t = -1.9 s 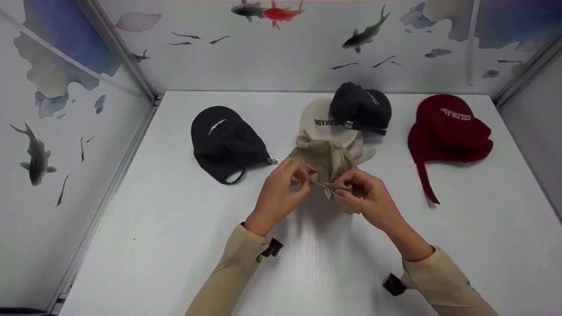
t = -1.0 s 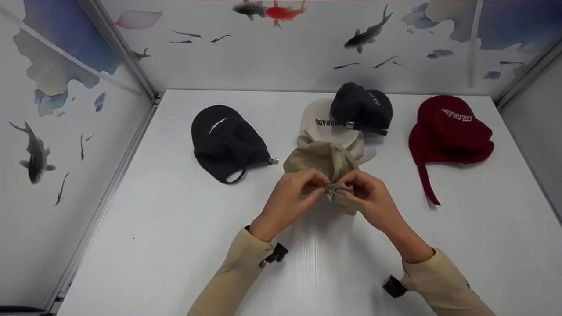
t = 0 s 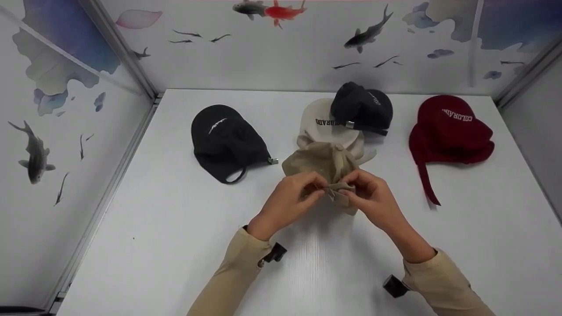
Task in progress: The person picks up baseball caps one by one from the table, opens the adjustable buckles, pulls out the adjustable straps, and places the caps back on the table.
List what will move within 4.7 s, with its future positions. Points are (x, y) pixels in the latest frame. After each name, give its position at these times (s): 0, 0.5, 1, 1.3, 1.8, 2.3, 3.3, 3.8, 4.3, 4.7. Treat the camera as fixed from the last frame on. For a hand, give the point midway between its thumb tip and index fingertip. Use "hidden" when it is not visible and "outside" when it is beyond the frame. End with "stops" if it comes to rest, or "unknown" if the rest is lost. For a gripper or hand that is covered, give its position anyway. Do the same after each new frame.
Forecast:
khaki baseball cap: (323, 167) (323, 167) (324, 169) (325, 171) (326, 176) (328, 184) (319, 188) (281, 181) (228, 174) (195, 177)
left hand: (330, 192) (330, 193) (323, 191) (315, 188) (321, 163) (336, 160) (316, 161) (273, 150) (210, 146) (172, 152)
right hand: (344, 191) (345, 193) (347, 194) (352, 193) (352, 197) (348, 203) (371, 203) (374, 202) (381, 179) (384, 154)

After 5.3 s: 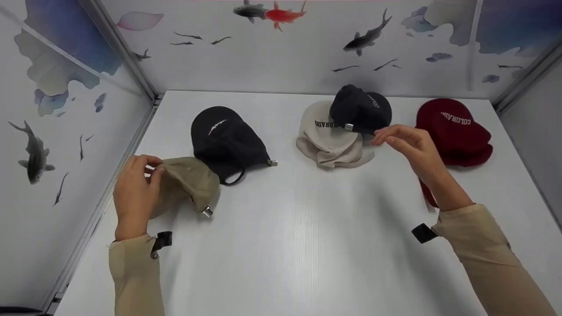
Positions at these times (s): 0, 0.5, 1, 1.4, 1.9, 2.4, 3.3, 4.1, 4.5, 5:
khaki baseball cap: (184, 183) (194, 167) (204, 155) (204, 154) (203, 155) (200, 158) stops
navy baseball cap with lettering: (360, 111) (360, 111) (360, 111) (360, 111) (353, 110) (350, 109) (365, 116) (363, 126) (358, 138) (349, 159)
black baseball cap with white logo: (227, 143) (232, 132) (239, 122) stops
left hand: (167, 167) (186, 165) (203, 158) (210, 162) (217, 166) (223, 168) (244, 171) (285, 160) (306, 159) (328, 179)
right hand: (383, 141) (381, 129) (373, 110) (372, 102) (365, 94) (361, 93) (379, 93) (382, 98) (375, 108) (364, 129)

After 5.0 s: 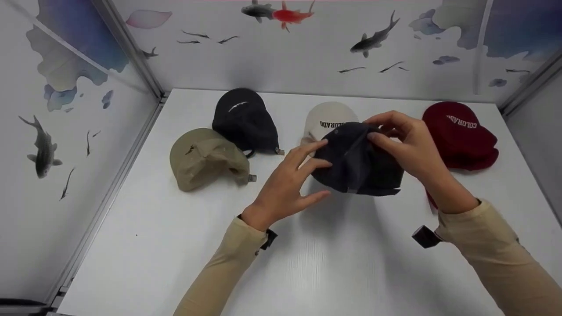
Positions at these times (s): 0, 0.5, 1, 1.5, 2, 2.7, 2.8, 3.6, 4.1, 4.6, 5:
navy baseball cap with lettering: (357, 160) (348, 177) (343, 183) (343, 182) (339, 173) (336, 173) (336, 173) (335, 172) (335, 170) stops
left hand: (333, 179) (332, 197) (326, 198) (323, 194) (318, 187) (316, 185) (315, 186) (318, 185) (316, 182) (313, 174) (310, 177)
right hand: (370, 130) (356, 149) (350, 157) (350, 153) (350, 167) (344, 178) (347, 175) (351, 179) (345, 193) stops

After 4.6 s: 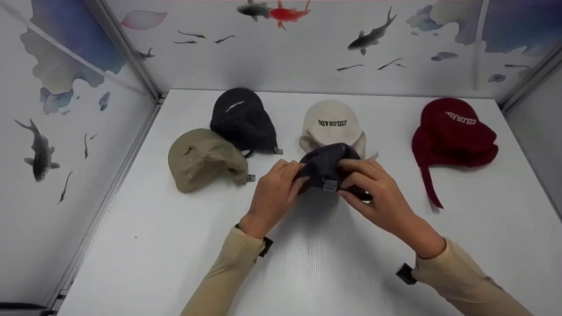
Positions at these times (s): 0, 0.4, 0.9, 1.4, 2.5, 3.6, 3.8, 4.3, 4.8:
navy baseball cap with lettering: (330, 168) (328, 169) (325, 168) (320, 159) stops
left hand: (311, 174) (308, 177) (307, 173) (321, 183) stops
right hand: (344, 192) (344, 190) (341, 183) (338, 179) (333, 186) stops

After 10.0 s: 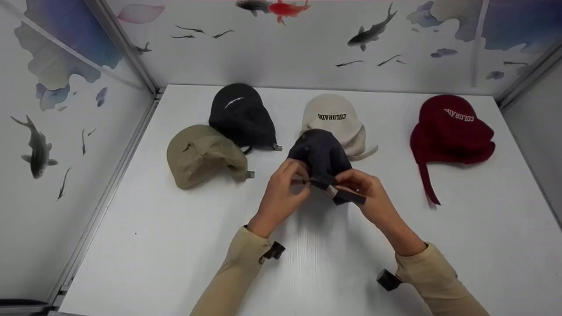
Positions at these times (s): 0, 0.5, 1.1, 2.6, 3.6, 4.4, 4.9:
navy baseball cap with lettering: (320, 158) (317, 161) (316, 163) (320, 168) (322, 173) (313, 181) (313, 175)
left hand: (312, 183) (306, 182) (299, 181) (293, 170) (306, 169) (294, 179) (293, 178)
right hand: (338, 186) (340, 187) (345, 186) (357, 184) (359, 188) (346, 181) (346, 132)

